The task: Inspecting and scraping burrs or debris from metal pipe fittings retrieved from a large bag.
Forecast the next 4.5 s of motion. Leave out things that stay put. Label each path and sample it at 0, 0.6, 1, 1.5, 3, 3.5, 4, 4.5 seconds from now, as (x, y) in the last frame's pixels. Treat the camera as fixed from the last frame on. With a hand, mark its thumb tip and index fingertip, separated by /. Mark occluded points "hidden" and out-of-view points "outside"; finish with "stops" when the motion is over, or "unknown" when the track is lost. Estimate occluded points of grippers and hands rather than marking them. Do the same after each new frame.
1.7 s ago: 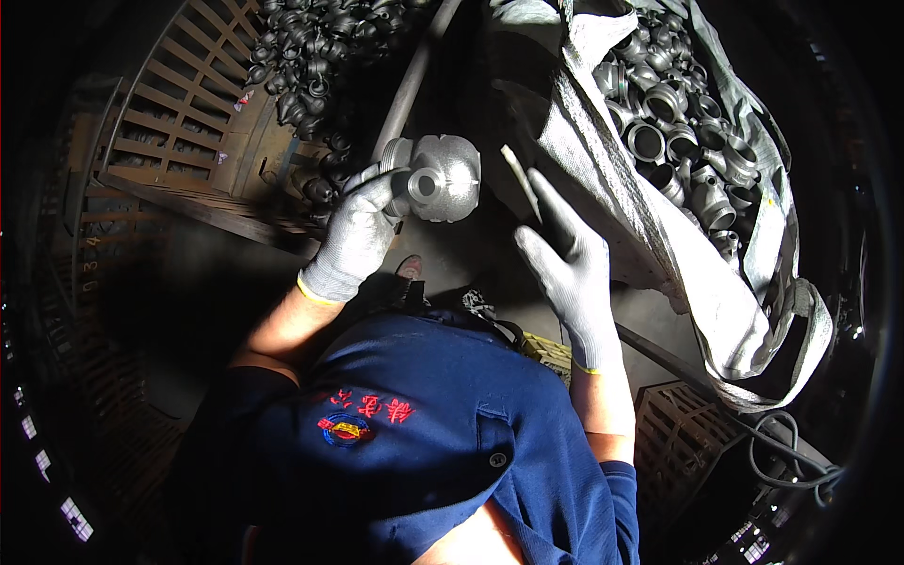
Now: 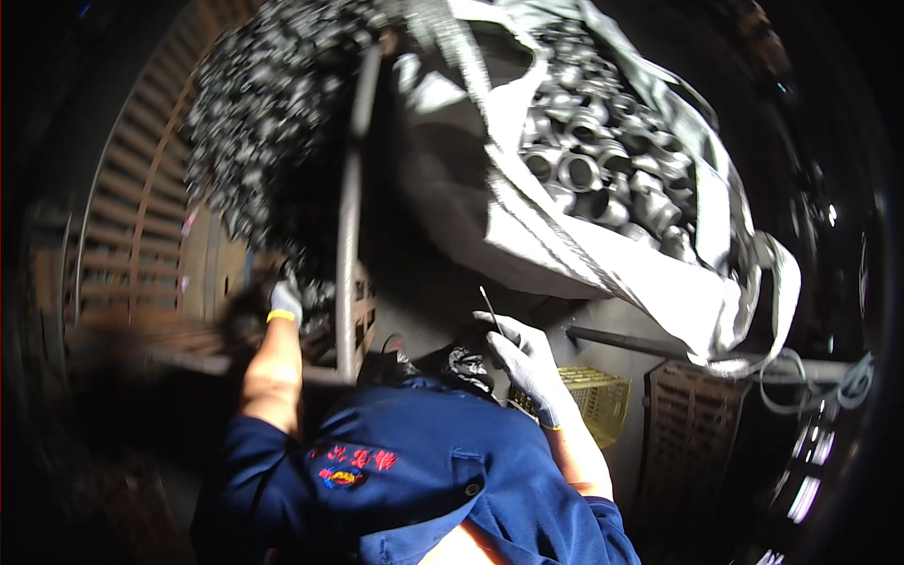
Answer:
metal scraper blade: (490, 308) (620, 254) (614, 243) (585, 255) (558, 170) (499, 125) (464, 117) (560, 140)
gray metal pipe fitting: hidden hidden hidden hidden (488, 107) (488, 107) (443, 106) (526, 129)
left hand: (283, 278)/(290, 274) (514, 80)/(548, 71) (495, 122)/(470, 107) (444, 143)/(452, 128) (469, 137)/(489, 118) (423, 100)/(413, 94) (409, 107)/(404, 101) (438, 137)/(433, 133)
right hand: (489, 338)/(477, 317) (615, 282)/(621, 243) (613, 266)/(620, 234) (590, 273)/(587, 253) (556, 184)/(553, 175) (487, 135)/(481, 138) (454, 125)/(463, 125) (539, 149)/(541, 143)

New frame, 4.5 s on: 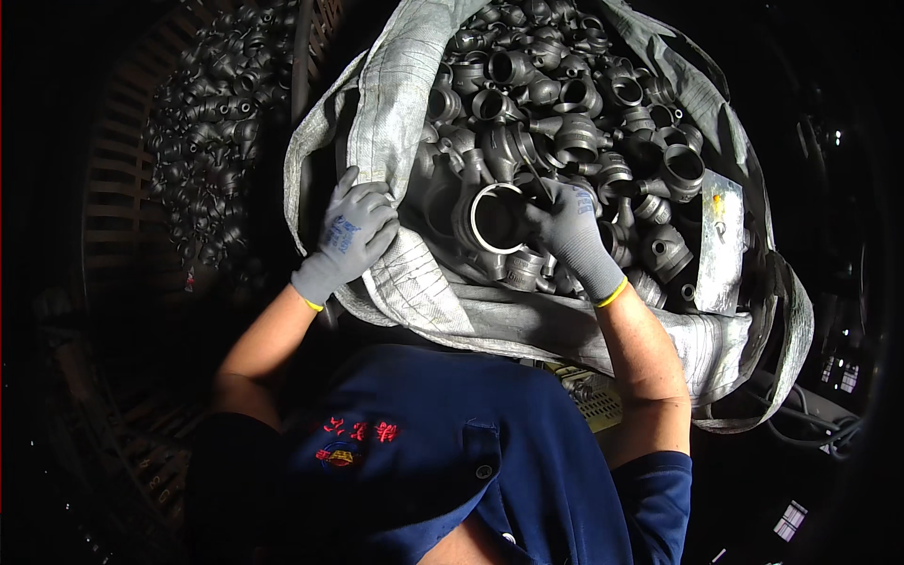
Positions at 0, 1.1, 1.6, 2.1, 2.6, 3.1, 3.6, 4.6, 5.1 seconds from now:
metal scraper blade: (544, 188) (617, 282) (615, 290) (618, 283) (613, 275) (607, 273) (615, 279) (623, 280) (611, 277)
gray metal pipe fitting: (494, 219) (576, 240) (557, 240) (569, 240) (576, 254) (560, 249) (553, 253) (559, 274) (566, 284)
left hand: (397, 225)/(391, 217) (517, 181)/(532, 185) (479, 174)/(504, 173) (491, 177)/(510, 160) (508, 197)/(530, 177) (493, 183)/(509, 170) (497, 184)/(507, 176) (507, 223)/(507, 203) (504, 229)/(503, 214)
right hand: (518, 208)/(521, 194) (591, 268)/(574, 257) (567, 285)/(573, 254) (588, 276)/(570, 258) (594, 274)/(561, 298) (591, 270)/(549, 289) (589, 272)/(565, 259) (593, 274)/(568, 266) (590, 277)/(556, 288)

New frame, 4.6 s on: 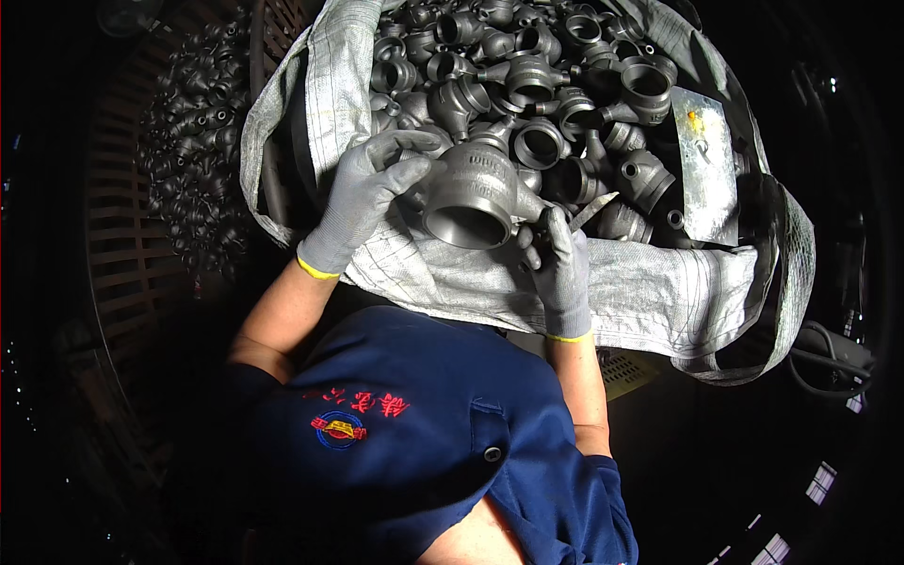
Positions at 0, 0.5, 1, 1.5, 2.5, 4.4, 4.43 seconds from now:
metal scraper blade: (589, 212) (574, 209) (569, 209) (581, 186) (714, 219) (554, 204) (553, 204)
gray metal pipe fitting: (472, 195) (477, 204) (298, 157) (242, 254) hidden hidden hidden
gray metal pipe fitting: hidden hidden (400, 167) (400, 167) (402, 169) (458, 181) (465, 185)
left hand: (429, 160)/(435, 144) (425, 166)/(432, 154) (218, 153)/(219, 119) (221, 253)/(220, 252) (394, 155)/(414, 128) (452, 172)/(449, 174) (463, 176)/(458, 178)
right hand: (550, 207)/(526, 205) (547, 211)/(516, 230) (532, 215)/(528, 186) (562, 220)/(575, 190) (723, 244)/(720, 235) (531, 236)/(537, 200) (525, 234)/(534, 197)

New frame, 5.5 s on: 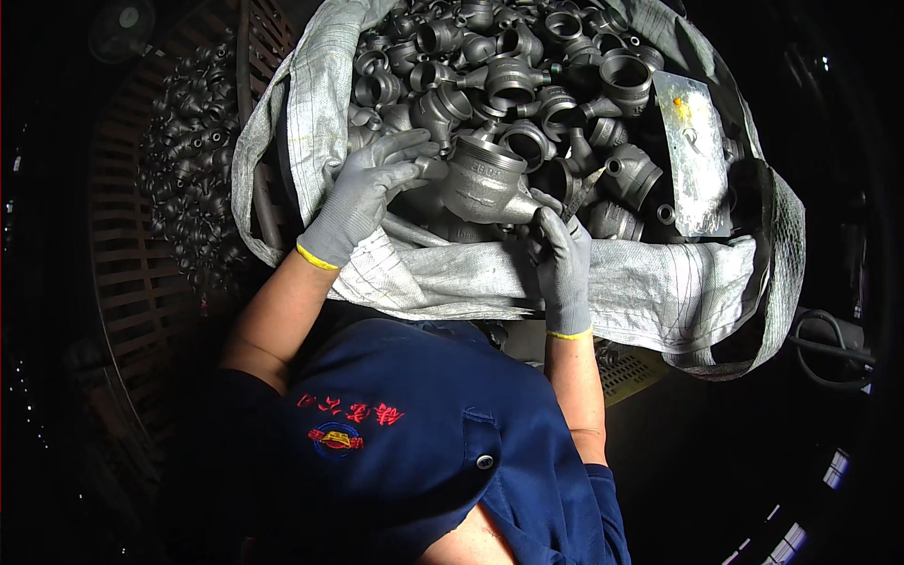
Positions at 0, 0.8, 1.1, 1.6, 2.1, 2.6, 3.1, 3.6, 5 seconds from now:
metal scraper blade: (582, 194) (561, 186) (532, 210) (488, 216) (485, 216) (496, 219) (523, 209) (546, 228) (567, 220)
gray metal pipe fitting: (483, 182) (471, 186) (448, 186) (447, 186) (446, 183) (446, 187) (466, 217) (460, 213) (452, 201)
left hand: (416, 166)/(430, 138) (450, 216)/(461, 194) (457, 221)/(441, 139) (462, 225)/(431, 139) (460, 226)/(426, 134) (457, 227)/(428, 142) (471, 259)/(466, 174) (455, 243)/(458, 172) (404, 165)/(404, 127)
right hand: (545, 210)/(533, 196) (537, 217)/(536, 191) (537, 258)/(536, 211) (518, 264)/(509, 221) (514, 267)/(507, 221) (521, 262)/(514, 216) (484, 243)/(488, 225) (489, 238)/(490, 202) (510, 227)/(504, 212)

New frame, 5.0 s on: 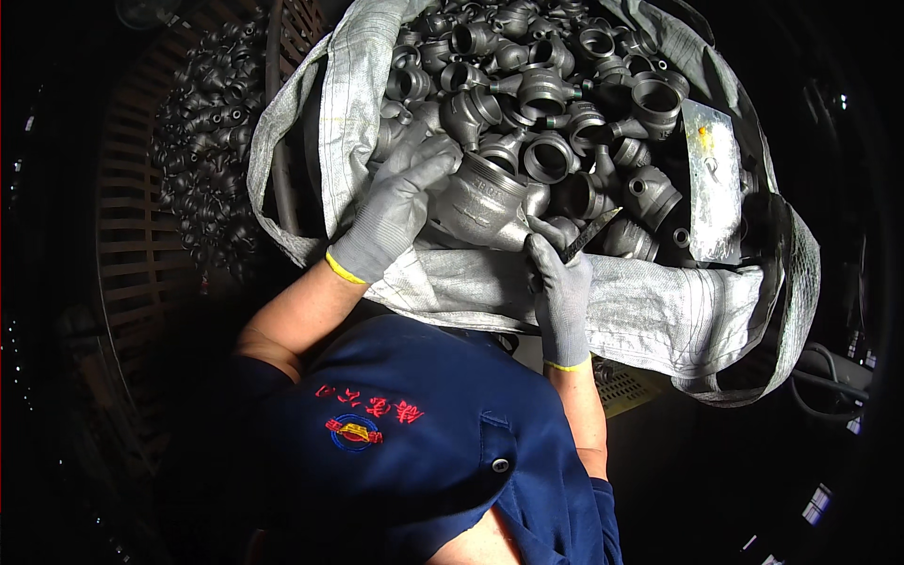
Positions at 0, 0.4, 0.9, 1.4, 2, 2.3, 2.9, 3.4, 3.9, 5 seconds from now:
metal scraper blade: (590, 233) (595, 228) (595, 233) (591, 238) (598, 230) (594, 225) (575, 227) (558, 220) (562, 222) (568, 208)
gray metal pipe fitting: (480, 202) (485, 199) (488, 201) (478, 202) (484, 200) (481, 198) (204, 117) (268, 260) hidden hidden
gray metal pipe fitting: (390, 137) (390, 137) (390, 137) (390, 137) (390, 137) (390, 137) (390, 137) (390, 137) (390, 137) (432, 121)
left hand: (438, 159)/(439, 122) (437, 166)/(445, 138) (457, 187)/(447, 135) (453, 183)/(451, 142) (443, 177)/(449, 140) (429, 167)/(432, 138) (145, 156)/(145, 139) (277, 254)/(269, 251) (294, 5)/outside (391, 115)/(422, 100)
right hand: (535, 235)/(529, 219) (544, 228)/(535, 219) (544, 234)/(533, 215) (537, 237)/(529, 220) (554, 228)/(534, 215) (559, 228)/(530, 213) (537, 239)/(535, 209) (528, 233)/(518, 209) (527, 243)/(522, 209) (530, 221)/(528, 197)

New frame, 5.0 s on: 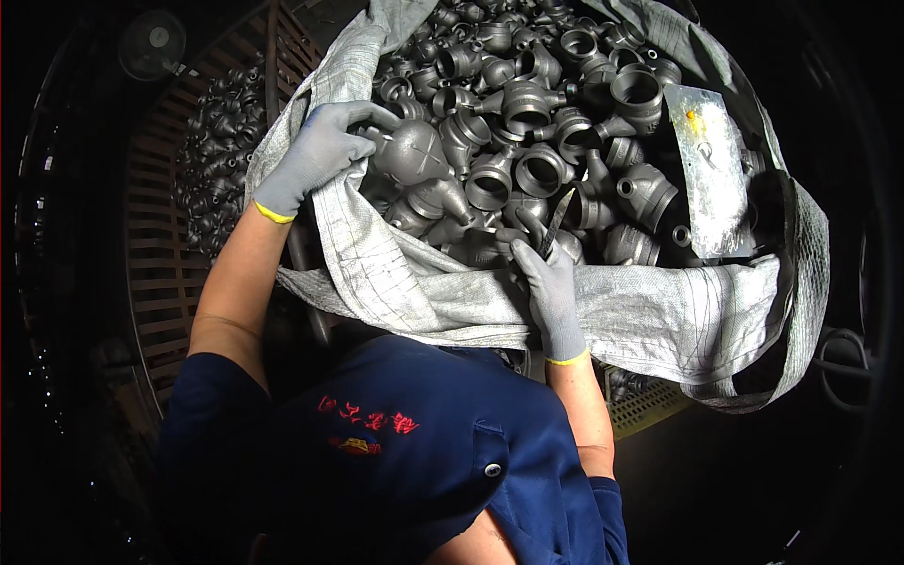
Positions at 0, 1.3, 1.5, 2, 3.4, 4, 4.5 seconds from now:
metal scraper blade: (558, 220) (586, 262) (587, 260) (603, 241) (588, 233) (563, 245) (518, 229)
gray metal pipe fitting: (412, 153) (472, 215) (474, 206) (495, 201) (496, 208) (463, 216) (449, 190)
left hand: (369, 154)/(397, 135) (435, 164)/(453, 159) (434, 166)/(451, 164) (437, 164)/(450, 183) (453, 178)/(461, 168) (435, 148)/(437, 163) (443, 187)/(462, 152)
right hand: (519, 239)/(518, 214) (539, 253)/(539, 227) (536, 252)/(542, 222) (565, 236)/(549, 237) (559, 235)/(533, 236) (513, 255)/(504, 234) (511, 246)/(482, 261)

